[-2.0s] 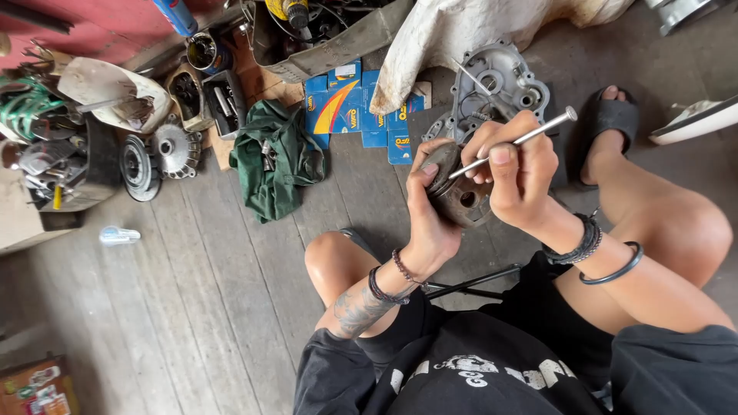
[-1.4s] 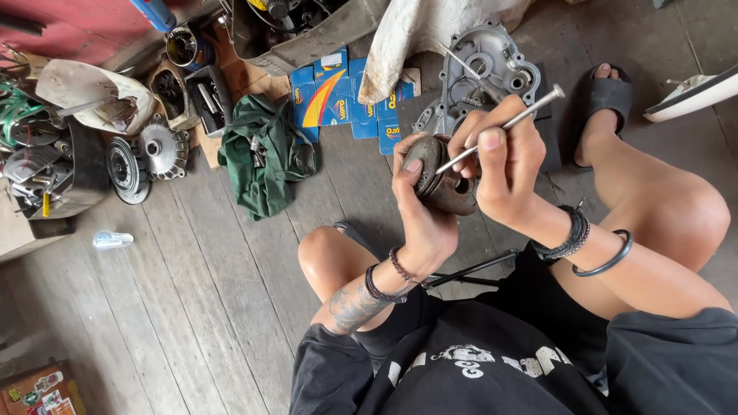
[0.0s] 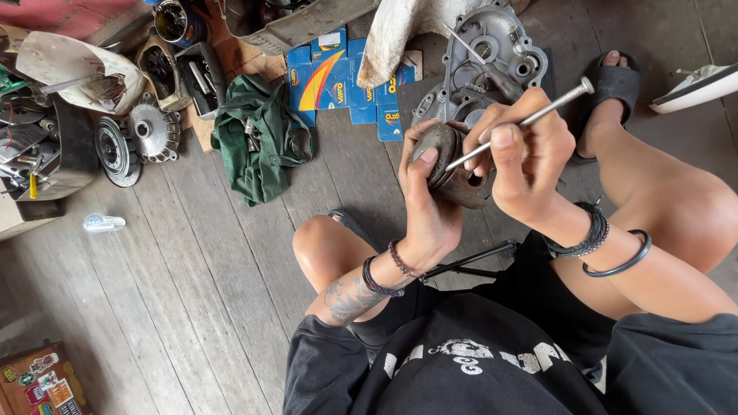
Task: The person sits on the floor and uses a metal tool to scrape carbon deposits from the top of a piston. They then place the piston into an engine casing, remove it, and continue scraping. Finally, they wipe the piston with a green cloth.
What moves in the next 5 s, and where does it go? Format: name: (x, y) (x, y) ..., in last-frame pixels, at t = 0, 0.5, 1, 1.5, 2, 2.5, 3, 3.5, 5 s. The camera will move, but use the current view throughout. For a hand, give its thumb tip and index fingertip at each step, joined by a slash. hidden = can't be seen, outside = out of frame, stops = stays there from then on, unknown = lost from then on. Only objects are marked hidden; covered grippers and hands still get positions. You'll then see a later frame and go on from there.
worn metal piston: (453, 166) (468, 151) (417, 101) (424, 104) (420, 118) (426, 134) (436, 145) (443, 155) (427, 135)
long steel nail: (519, 126) (549, 84) (629, 56) (558, 35) (574, 69) (548, 111) (558, 131) (560, 140) (538, 151)
left hand: (432, 152)/(440, 128) (428, 136)/(447, 113) (423, 128)/(415, 66) (430, 131)/(429, 66) (438, 142)/(410, 55) (435, 164)/(418, 67) (452, 177)/(424, 79) (443, 171)/(435, 85) (473, 166)/(396, 88)
right hand: (500, 128)/(502, 136) (552, 74)/(527, 92) (629, 61)/(591, 51) (544, 41)/(499, 53) (564, 76)/(528, 76) (534, 108)/(492, 107) (546, 136)/(501, 134) (539, 149)/(504, 138) (516, 154)/(489, 134)

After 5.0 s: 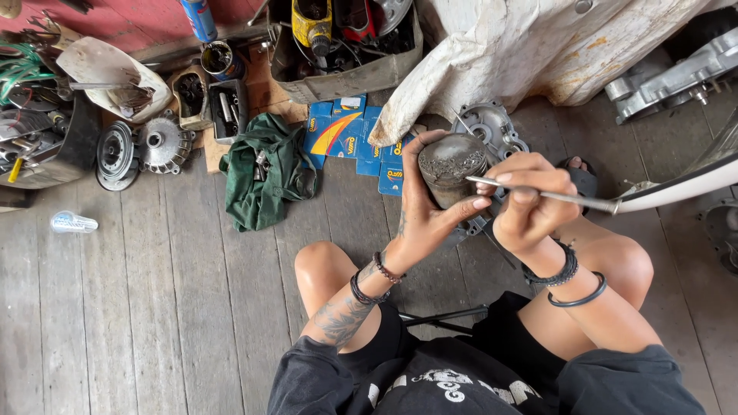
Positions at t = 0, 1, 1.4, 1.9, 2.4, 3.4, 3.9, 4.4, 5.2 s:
worn metal piston: (454, 173) (425, 172) (426, 180) (429, 187) (427, 192) (436, 187) (441, 197) (439, 200) (452, 199)
long steel nail: (542, 193) (487, 218) (502, 176) (495, 246) (502, 222) (508, 214) (514, 207) (523, 209) (512, 126)
left hand: (488, 201)/(435, 135) (440, 192)/(406, 156) (448, 210)/(406, 158) (414, 208)/(431, 156) (412, 217)/(433, 152) (426, 194)/(445, 142) (447, 231)/(465, 130) (458, 242)/(462, 126) (451, 197)/(480, 164)
right hand: (527, 190)/(503, 178) (468, 205)/(462, 189) (489, 173)/(463, 156) (466, 220)/(459, 214) (479, 217)/(456, 194) (489, 221)/(467, 190) (499, 213)/(465, 192) (498, 215)/(466, 199) (508, 129)/(478, 160)

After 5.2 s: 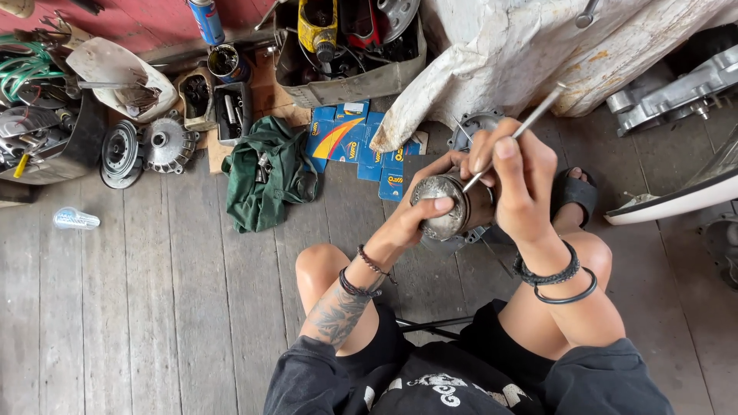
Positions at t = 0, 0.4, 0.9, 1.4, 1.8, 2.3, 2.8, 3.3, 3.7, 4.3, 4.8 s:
worn metal piston: (452, 207) (446, 210) (446, 211) (435, 201) (440, 188) (438, 188) (438, 187) (431, 186) (426, 175) (455, 160) (446, 166)
long steel nail: (513, 137) (492, 144) (496, 150) (469, 173) (499, 128) (496, 138) (504, 132) (480, 151) (457, 167) (525, 125) (547, 140)
left hand: (451, 206)/(481, 173) (443, 178)/(475, 173) (433, 179)/(455, 188) (421, 165)/(444, 172) (420, 137)/(455, 154) (420, 149)/(451, 159) (420, 144)/(452, 162) (419, 147)/(452, 157) (415, 139)/(446, 146) (428, 145)/(469, 146) (438, 129)/(426, 134)
right hand: (510, 140)/(479, 170) (484, 151)/(462, 182) (484, 160)/(462, 187) (450, 186)/(435, 200) (492, 128)/(462, 153) (489, 139)/(458, 165) (494, 131)/(466, 154) (466, 153)/(442, 175) (436, 177)/(428, 186) (522, 124)/(487, 135) (532, 137)/(503, 148)

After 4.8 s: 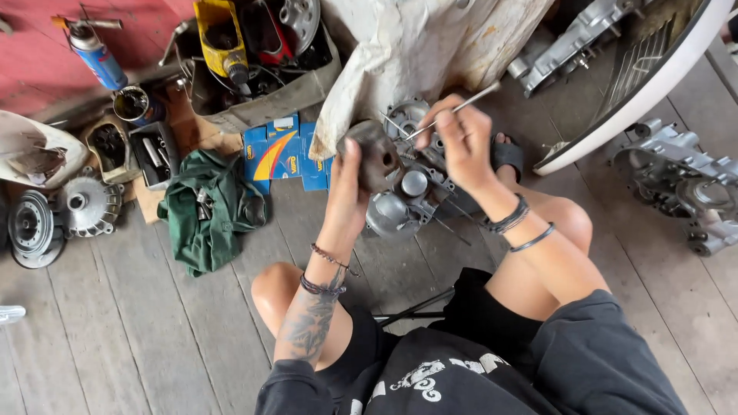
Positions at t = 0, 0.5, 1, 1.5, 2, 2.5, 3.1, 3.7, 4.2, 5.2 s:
worn metal piston: (374, 156) (341, 150) (335, 153) (338, 154) (337, 156) (330, 159) (322, 175) (302, 199) (303, 173) (351, 176)
long steel nail: (453, 111) (452, 149) (456, 169) (441, 142) hidden hidden hidden hidden hidden hidden
left hand: (352, 121)/(349, 131) (334, 136)/(341, 131) (328, 138)/(344, 133) (331, 139)/(349, 134) (332, 142)/(348, 135) (322, 145)/(334, 140) (312, 160)/(325, 151) (287, 186)/(303, 168) (284, 162)/(304, 153) (313, 146)/(360, 134)
right hand: (439, 111)/(419, 127) (446, 152)/(450, 160) (459, 159)/(458, 164) (446, 144)/(446, 142) (420, 148)/(426, 143) (422, 155)/(422, 155) (427, 168)/(423, 161) (432, 185)/(433, 174) (437, 179)/(437, 176) (465, 144)/(464, 160)

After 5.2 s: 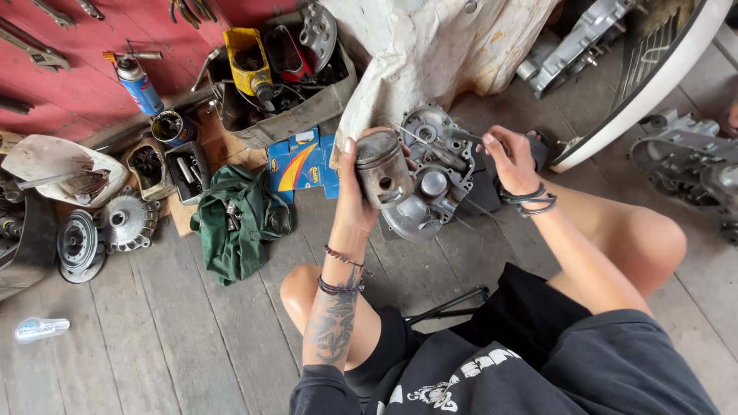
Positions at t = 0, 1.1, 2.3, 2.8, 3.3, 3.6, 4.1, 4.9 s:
worn metal piston: (382, 167) (471, 179) (416, 139) (420, 132) (418, 133) (420, 131) (415, 131) (413, 127)
dark-handled wire brush: (490, 146) (549, 153) (471, 123) (475, 121) (482, 110) (467, 131) (466, 127) (474, 103)
left hand: (347, 140)/(389, 128) (493, 176)/(467, 136) (402, 124)/(409, 104) (423, 124)/(413, 94) (421, 120)/(415, 93) (420, 119)/(420, 94) (410, 116)/(417, 96) (419, 117)/(410, 87)
right hand: (485, 138)/(484, 154) (521, 166)/(527, 152) (449, 132)/(466, 126) (457, 131)/(471, 124) (459, 118)/(473, 111) (446, 146)/(461, 138) (449, 140)/(462, 131) (452, 116)/(468, 109)

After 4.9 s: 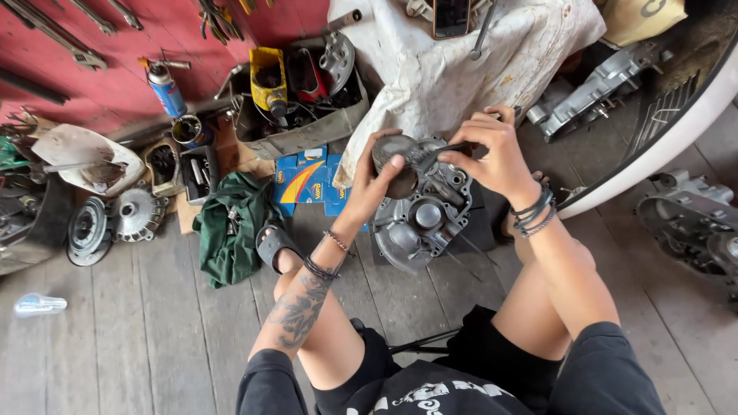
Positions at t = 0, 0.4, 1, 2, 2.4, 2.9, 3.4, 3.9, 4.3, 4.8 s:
worn metal piston: (397, 165) (398, 159) (396, 161) (401, 161) (400, 157) (399, 161) (398, 154) (399, 163) (403, 177) (404, 191)
dark-handled wire brush: (459, 149) (458, 158) (463, 156) (453, 165) (464, 143) (463, 145) (455, 144) (455, 154) (484, 141) (477, 151)
left hand: (401, 157)/(399, 127) (397, 155)/(395, 127) (395, 153)/(393, 125) (405, 157)/(398, 128) (403, 156)/(395, 126) (402, 159)/(395, 129) (402, 151)/(393, 122) (398, 155)/(393, 128) (376, 151)/(406, 136) (377, 173)/(422, 154)
right hand: (436, 159)/(454, 153) (436, 164)/(455, 157) (436, 161)/(453, 153) (429, 175)/(446, 165) (442, 152)/(460, 143) (442, 155)/(459, 145) (437, 154)/(453, 148) (434, 165)/(452, 155) (463, 142)/(463, 134) (463, 152)/(463, 146)

